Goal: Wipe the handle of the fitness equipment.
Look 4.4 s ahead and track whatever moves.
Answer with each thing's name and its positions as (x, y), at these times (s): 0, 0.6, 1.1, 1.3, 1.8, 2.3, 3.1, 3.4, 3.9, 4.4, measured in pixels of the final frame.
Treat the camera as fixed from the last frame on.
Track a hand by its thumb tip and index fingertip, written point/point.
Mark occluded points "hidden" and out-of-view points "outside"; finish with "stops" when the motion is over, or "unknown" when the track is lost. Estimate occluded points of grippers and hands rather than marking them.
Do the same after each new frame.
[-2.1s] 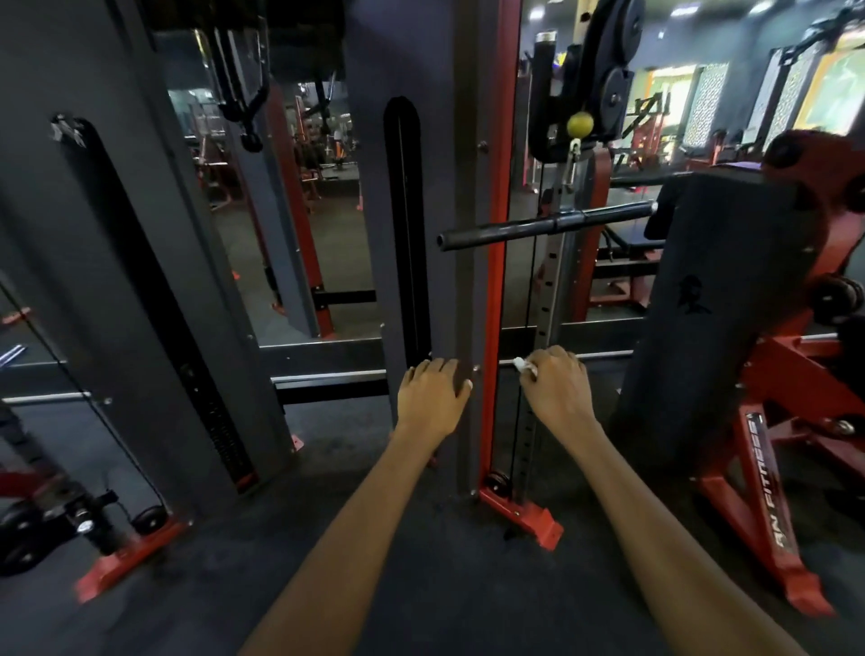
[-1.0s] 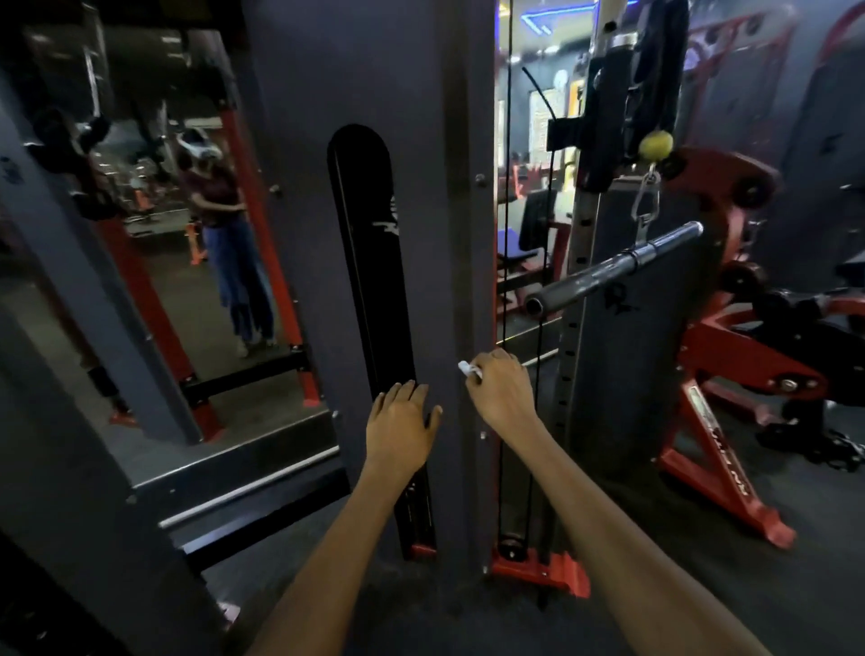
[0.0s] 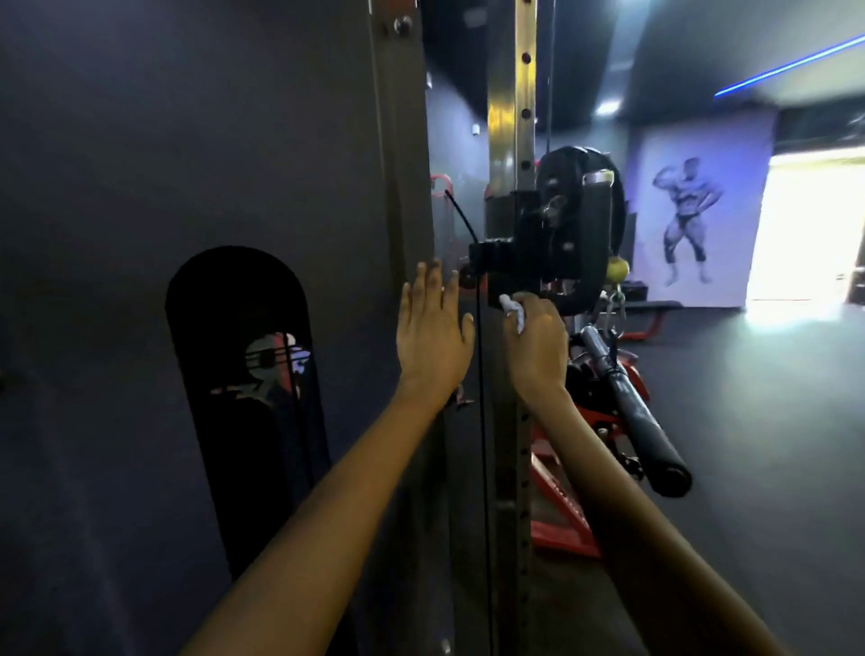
small white wipe: (514, 311) (586, 206) hidden hidden hidden (574, 211) (624, 186) (619, 241) (618, 187) (597, 183)
left hand: (462, 309)/(445, 264) (454, 250)/(422, 208) (446, 254)/(427, 213) (450, 250)/(428, 210) (402, 257)/(379, 205) (398, 249)/(379, 204) (399, 251)/(379, 209) stops
right hand: (513, 310)/(512, 300) (574, 215)/(585, 207) (585, 249)/(576, 241) (579, 288)/(573, 283) (595, 258)/(580, 245) (590, 254)/(576, 241) (624, 209)/(619, 184) (621, 240)/(607, 246) (621, 199)/(614, 185) (631, 228)/(601, 189)

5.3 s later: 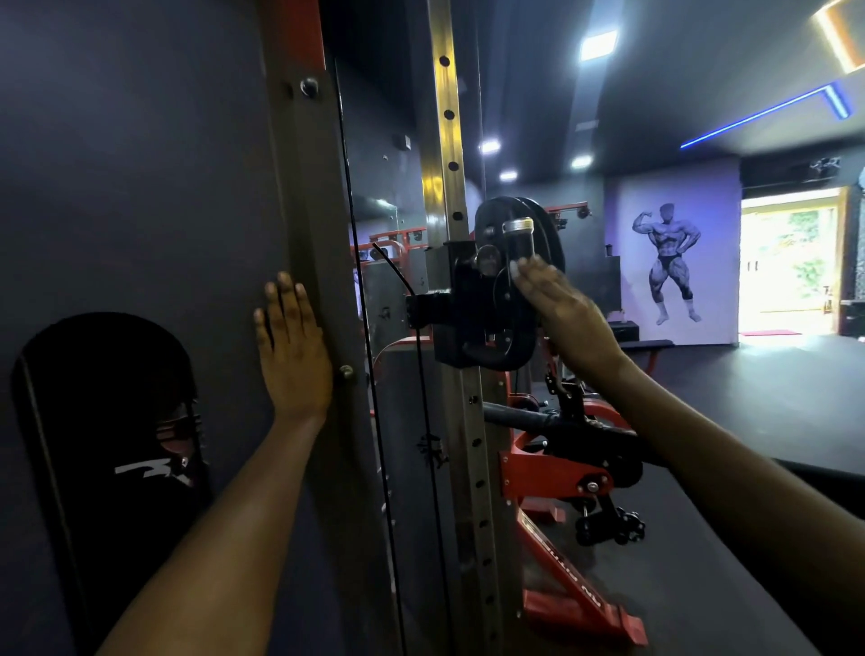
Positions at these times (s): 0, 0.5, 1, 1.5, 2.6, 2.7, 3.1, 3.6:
small white wipe: (515, 269) (502, 339) (472, 362) (535, 362) hidden hidden hidden hidden
left hand: (307, 330)/(286, 288) (314, 354)/(277, 316) (319, 360)/(281, 324) (312, 359)/(281, 323) (314, 361)/(284, 328) stops
right hand: (556, 322)/(520, 282) (525, 347)/(505, 334) (499, 361)/(488, 347) (537, 363)/(544, 343) (478, 356)/(479, 359) (474, 349)/(473, 349) (474, 357)/(475, 351) (472, 348)/(473, 348)

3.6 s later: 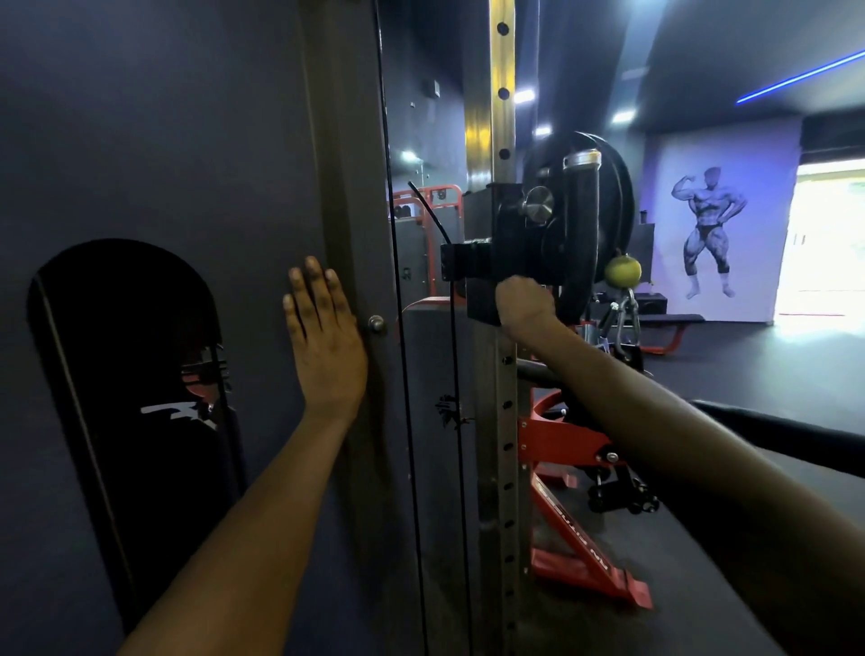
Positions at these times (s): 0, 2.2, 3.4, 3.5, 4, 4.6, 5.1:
small white wipe: hidden (546, 336) (592, 163) (552, 262) hidden hidden hidden
left hand: (345, 313)/(315, 272) (346, 316)/(329, 270) (335, 323)/(319, 276) (335, 325)/(319, 278) (335, 325)/(320, 279) (338, 327)/(324, 280) (344, 344)/(324, 288)
right hand: (514, 303)/(514, 303) (546, 337)/(548, 329) (585, 244)/(568, 215) (572, 303)/(550, 271) (577, 310)/(554, 295) (533, 320)/(529, 321) (531, 327)/(515, 324)

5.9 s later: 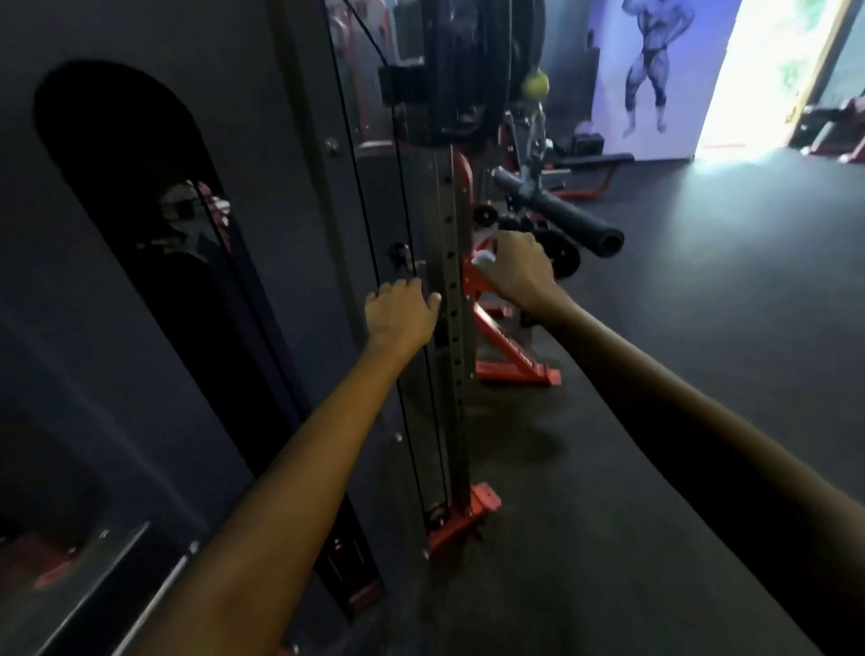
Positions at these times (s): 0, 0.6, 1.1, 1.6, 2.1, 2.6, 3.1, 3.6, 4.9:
small white wipe: (482, 258) (738, 384) outside outside (841, 243) (748, 194) (682, 177) (626, 170) hidden
left hand: (435, 291)/(413, 280) (665, 395)/(636, 364) outside/(844, 368) outside/(858, 294) (805, 241)/(780, 231) (730, 200)/(712, 194) (664, 183)/(650, 179) (617, 180)/(605, 176) (542, 198)/(533, 195)
right hand: (483, 252)/(488, 267) (742, 376)/(751, 389) outside outside (845, 235)/(847, 240) (752, 190)/(754, 196) (682, 174)/(687, 177) (627, 169)/(630, 171) (550, 179)/(545, 182)

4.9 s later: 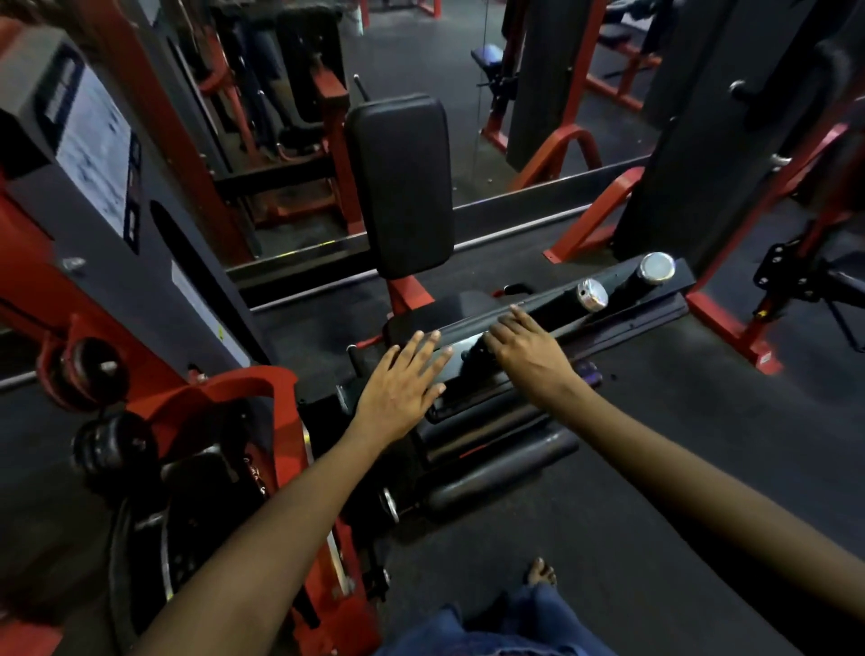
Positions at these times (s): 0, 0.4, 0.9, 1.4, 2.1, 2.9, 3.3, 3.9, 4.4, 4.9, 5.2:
small white wipe: hidden hidden hidden hidden (475, 325) (542, 343) (600, 311) (550, 344) (529, 317) hidden hidden
right hand: (518, 345)/(514, 337) (515, 358)/(510, 344) (512, 328)/(520, 310) (553, 314)/(551, 305) (489, 366)/(476, 345) (545, 329)/(547, 313) (582, 315)/(588, 296) (550, 335)/(533, 342) (556, 329)/(533, 303) (554, 267)/(547, 273) (524, 287)/(522, 286)

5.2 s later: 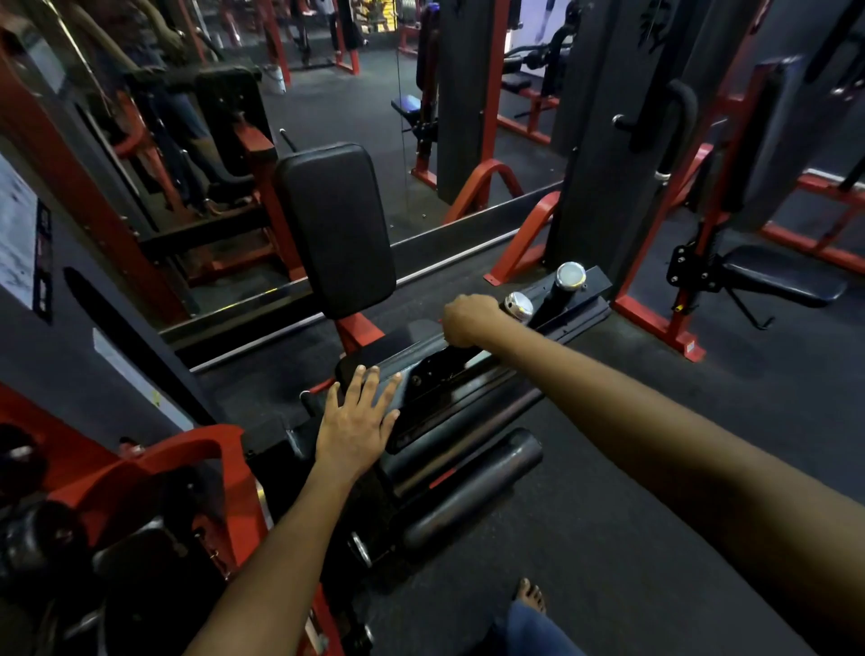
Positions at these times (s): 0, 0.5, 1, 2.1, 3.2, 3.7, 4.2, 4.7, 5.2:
small white wipe: hidden hidden (480, 344) (467, 368) (425, 364) (476, 350) (524, 338) (495, 351) (466, 370)
right hand: (460, 309)/(459, 308) (445, 327)/(446, 328) (505, 366)/(497, 336) (468, 362)/(468, 351) (440, 371)/(443, 368) (423, 368)/(426, 363) (522, 336)/(510, 327) (492, 341)/(485, 331) (463, 360)/(460, 356)

